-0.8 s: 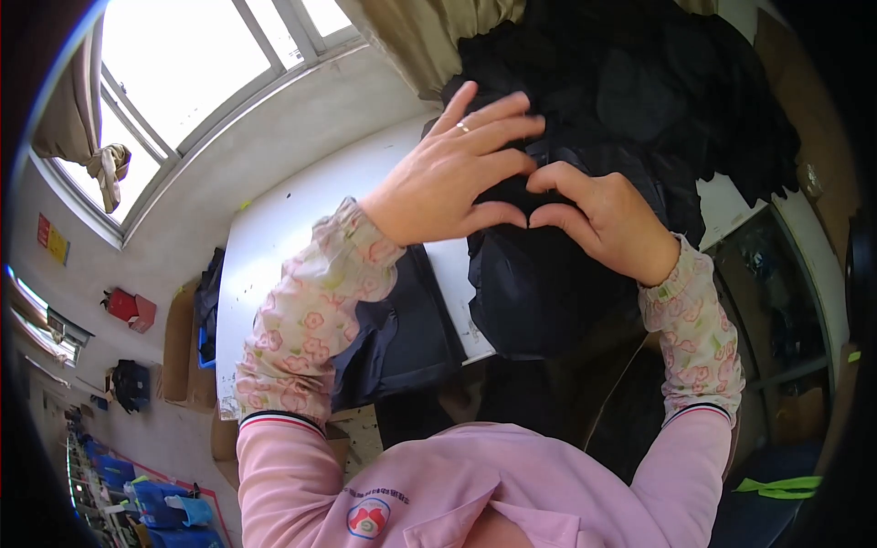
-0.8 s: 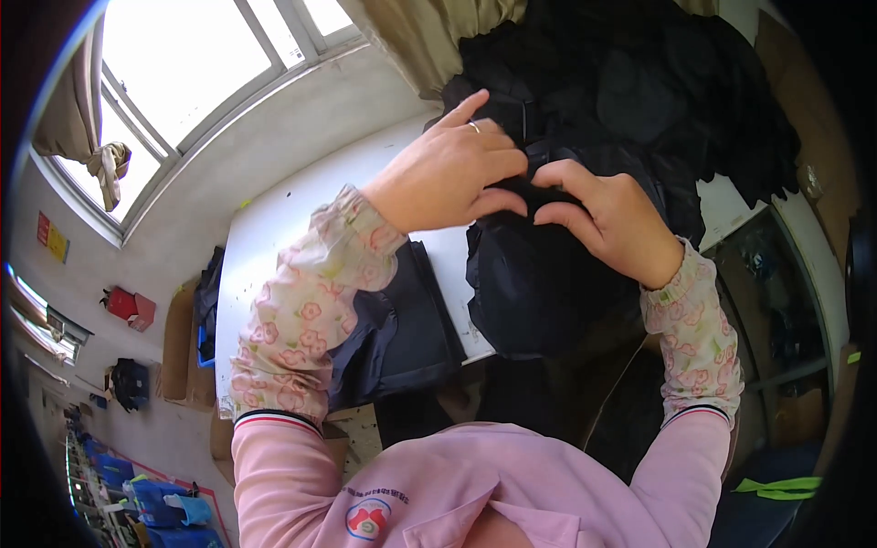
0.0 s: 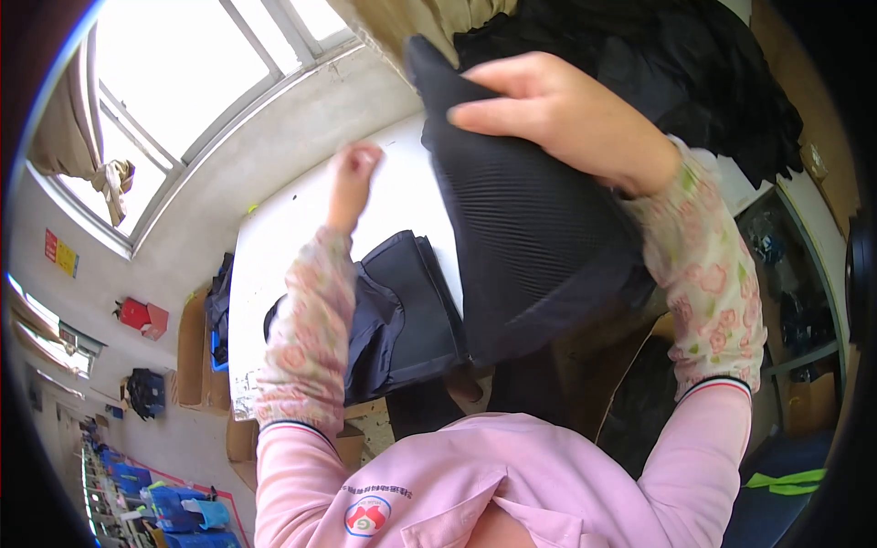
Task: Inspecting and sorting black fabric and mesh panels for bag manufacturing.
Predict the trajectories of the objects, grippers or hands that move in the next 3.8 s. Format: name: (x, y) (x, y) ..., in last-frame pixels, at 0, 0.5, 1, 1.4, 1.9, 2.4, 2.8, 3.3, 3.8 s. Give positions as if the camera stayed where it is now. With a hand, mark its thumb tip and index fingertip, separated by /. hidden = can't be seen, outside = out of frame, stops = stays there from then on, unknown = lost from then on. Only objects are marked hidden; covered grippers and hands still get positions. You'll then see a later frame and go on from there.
black fabric and mesh panel: (534, 233) (394, 220) (356, 310) (345, 306) stops
black fabric and mesh panel: hidden hidden (590, 186) (590, 186) (578, 198) (506, 260) (530, 247) (528, 253) (508, 236)
left hand: (375, 155)/(376, 154) (323, 299)/(332, 280) (295, 319)/(275, 298) (431, 361)/(419, 317) (433, 251)/(475, 256) (463, 244)/(465, 229) (479, 299)/(490, 247) (536, 334)/(504, 269) (445, 265)/(463, 253)
right hand: (462, 120)/(467, 132) (394, 48)/(380, 33) (432, 305)/(446, 281) (535, 221)/(549, 193) (494, 244)/(493, 223) (527, 252)/(528, 242) (538, 212)/(527, 190) (544, 188)/(543, 189) (558, 216)/(559, 213)

